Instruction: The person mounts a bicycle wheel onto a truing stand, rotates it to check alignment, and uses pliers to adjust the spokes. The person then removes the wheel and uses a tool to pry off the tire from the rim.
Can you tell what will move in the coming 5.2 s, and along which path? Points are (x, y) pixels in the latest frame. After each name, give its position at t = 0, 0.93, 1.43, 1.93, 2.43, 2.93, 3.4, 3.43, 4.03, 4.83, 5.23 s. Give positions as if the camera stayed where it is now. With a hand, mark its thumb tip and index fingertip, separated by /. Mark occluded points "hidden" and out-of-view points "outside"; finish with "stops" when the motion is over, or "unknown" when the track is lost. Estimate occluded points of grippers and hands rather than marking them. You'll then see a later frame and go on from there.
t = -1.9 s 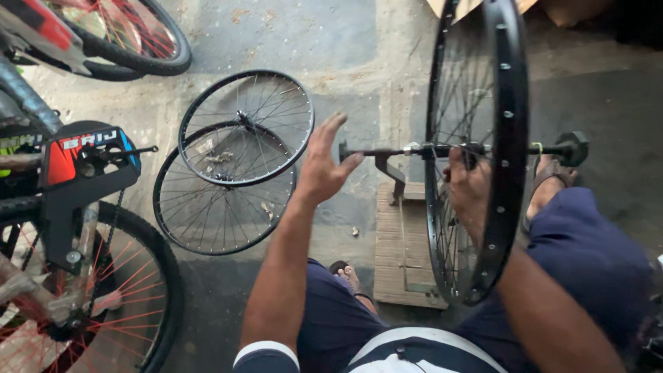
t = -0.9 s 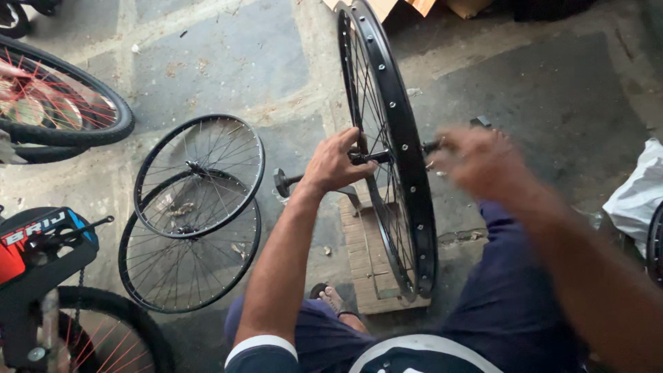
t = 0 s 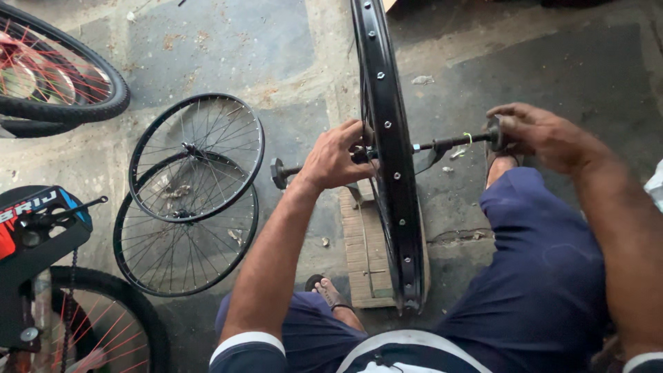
black spoked bicycle wheel with wide rim: (385, 151) (392, 154) (391, 160) stops
black truing stand screw knob: (495, 134) (502, 135) (505, 143) (505, 143) (488, 124) (488, 120) (497, 128) (490, 129) (487, 116) (494, 125) (496, 133)
left hand: (376, 166)/(367, 142) (377, 168)/(375, 141) (376, 159)/(365, 118) (338, 164)/(309, 150) (343, 190)/(304, 159) (341, 196)/(311, 165) (338, 194)/(310, 162) (338, 194)/(310, 162) (337, 195)/(310, 165) (335, 200)/(306, 169) (335, 200)/(306, 168)
right hand: (506, 122)/(491, 120) (513, 111)/(499, 127) (548, 93)/(552, 94) unknown

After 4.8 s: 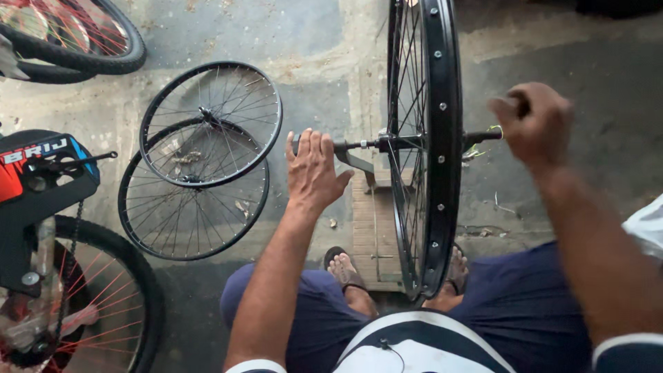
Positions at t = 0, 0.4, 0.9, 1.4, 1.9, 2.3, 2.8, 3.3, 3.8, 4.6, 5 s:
black truing stand screw knob: (521, 116) (523, 124) (516, 114) (513, 113) (517, 124) (511, 121) (525, 135) stops
left hand: (351, 175)/(328, 140) (351, 175)/(328, 139) (352, 173)/(328, 139) (352, 172)/(329, 137) (350, 172)/(326, 134) (350, 171)/(327, 136) (373, 161)/(363, 123) (368, 157)/(361, 121) (376, 149)/(372, 128) (360, 122)/(354, 102) (419, 140)/(421, 104)
right hand: (484, 105)/(506, 100) (485, 103)/(509, 93) (487, 102)/(508, 105) (484, 114)/(504, 112) (508, 93)/(517, 93) (482, 104)/(507, 97) (447, 142)/(442, 125) (447, 145)/(457, 127) (449, 136)/(444, 131) (438, 127)/(434, 111) (444, 136)/(445, 126)

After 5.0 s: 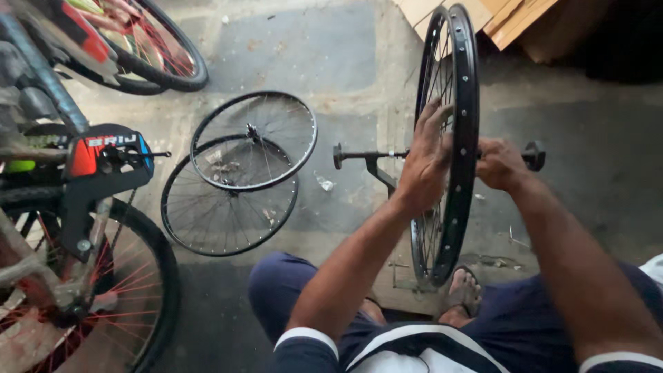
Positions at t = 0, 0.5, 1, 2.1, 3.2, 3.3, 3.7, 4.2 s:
black spoked bicycle wheel with wide rim: (443, 153) (452, 155) (452, 155) (442, 158) (379, 150) (378, 149) (375, 151) (369, 151)
bent silver socket wrench: hidden hidden hidden hidden (558, 371) (558, 371) (543, 342) (559, 362)
left hand: (442, 149)/(445, 124) (400, 258)/(398, 253) (421, 289)/(418, 275) (416, 284)/(412, 279) (348, 280)/(344, 266) (347, 284)/(340, 270) (342, 303)/(336, 289) (337, 308)/(326, 298)
right hand: (462, 161)/(463, 154) (465, 163)/(467, 156) (470, 165)/(470, 158) (460, 159)/(461, 153) outside (517, 371)/(522, 368) (522, 328)/(534, 328) (565, 340)/(595, 349)

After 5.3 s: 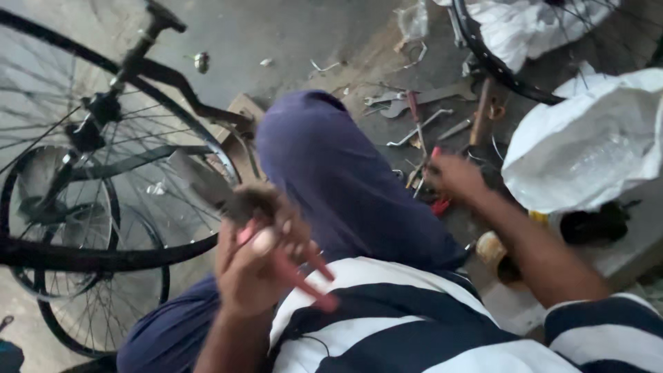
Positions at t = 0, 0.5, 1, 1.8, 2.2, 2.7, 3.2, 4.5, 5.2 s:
red-handled combination pliers: (254, 230) (204, 307) (219, 256) (178, 276) (193, 260) (222, 265) (223, 256) (164, 169) (150, 155)
red and black groove-joint pliers: hidden hidden hidden outside outside (231, 59) (259, 33) (292, 85) (294, 104)
left hand: (273, 240)/(278, 188) (218, 297)/(218, 256) (228, 243)/(224, 225) (199, 260)/(189, 241) (212, 252)/(205, 233) (243, 261)/(240, 241) (240, 250)/(231, 228) (188, 173)/(174, 152) (167, 152)/(152, 149)
right hand: (428, 175)/(436, 169) (408, 107)/(408, 106) (438, 1)/(426, 10) outside outside/(276, 8) (256, 116)/(267, 119) (289, 69)/(305, 67) (302, 119)/(295, 110) (298, 127)/(289, 122)

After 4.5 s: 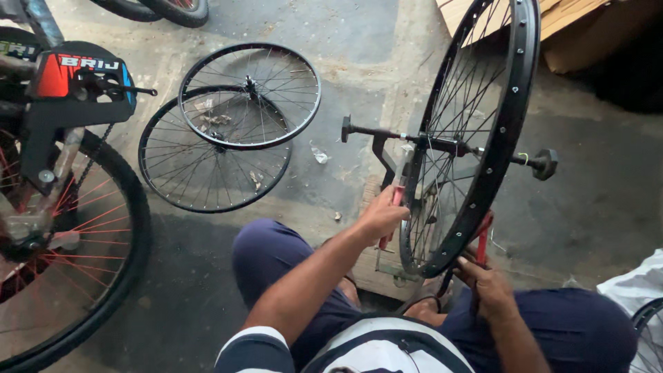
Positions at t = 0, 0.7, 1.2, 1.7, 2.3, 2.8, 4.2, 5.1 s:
red-handled combination pliers: (399, 195) (400, 179) (398, 174) (399, 175) (399, 176) (400, 176) (381, 207) (347, 248)
red and black groove-joint pliers: (483, 240) (473, 250) hidden hidden (458, 176) (462, 181) (480, 192) (476, 144)
left hand: (407, 212)/(406, 191) (410, 190)/(396, 173) (404, 192)/(402, 178) (406, 192)/(404, 178) (408, 194)/(405, 176) (405, 194)/(402, 168) (396, 214)/(394, 200) (360, 248)/(361, 237)
right hand: (464, 260)/(461, 248) (458, 261)/(454, 251) (437, 219)/(437, 200) (433, 206)/(436, 193) (432, 194)/(467, 145) (438, 198)/(455, 162) (463, 196)/(464, 194) (464, 150)/(467, 147)

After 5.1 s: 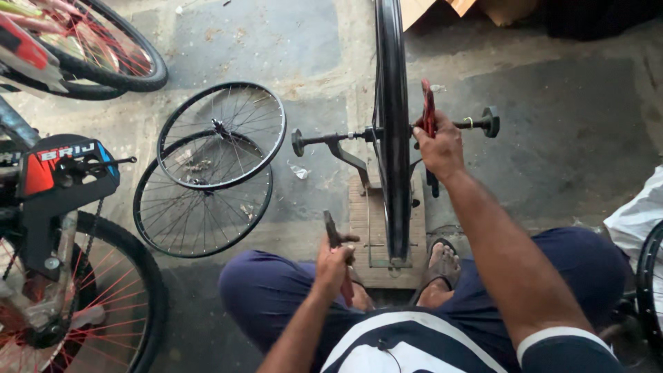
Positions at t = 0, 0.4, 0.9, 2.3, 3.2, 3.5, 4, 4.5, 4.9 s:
black spoked bicycle wheel with wide rim: (392, 133) (392, 133) (392, 133) (392, 133) (392, 133) (392, 133) (395, 140) (405, 139) (412, 136)
red-handled combination pliers: (337, 252) (345, 254) (519, 243) (460, 223) stops
red and black groove-joint pliers: (429, 119) (446, 137) (500, 284) (469, 214) stops
left hand: (351, 249)/(350, 237) (362, 254)/(364, 246) (540, 285)/(519, 215) (375, 234)/(377, 223) (385, 269)/(381, 252) (393, 273)/(391, 257) (393, 272)/(390, 261) (393, 228)/(376, 233) (395, 238)/(388, 245)
right hand: (417, 128)/(419, 124) (425, 148)/(432, 131) (518, 247)/(484, 228) (418, 133)/(430, 138) (426, 138)/(426, 129) (428, 139)/(430, 135) (432, 141)/(434, 139) (413, 229)/(419, 232) (417, 214)/(422, 215)

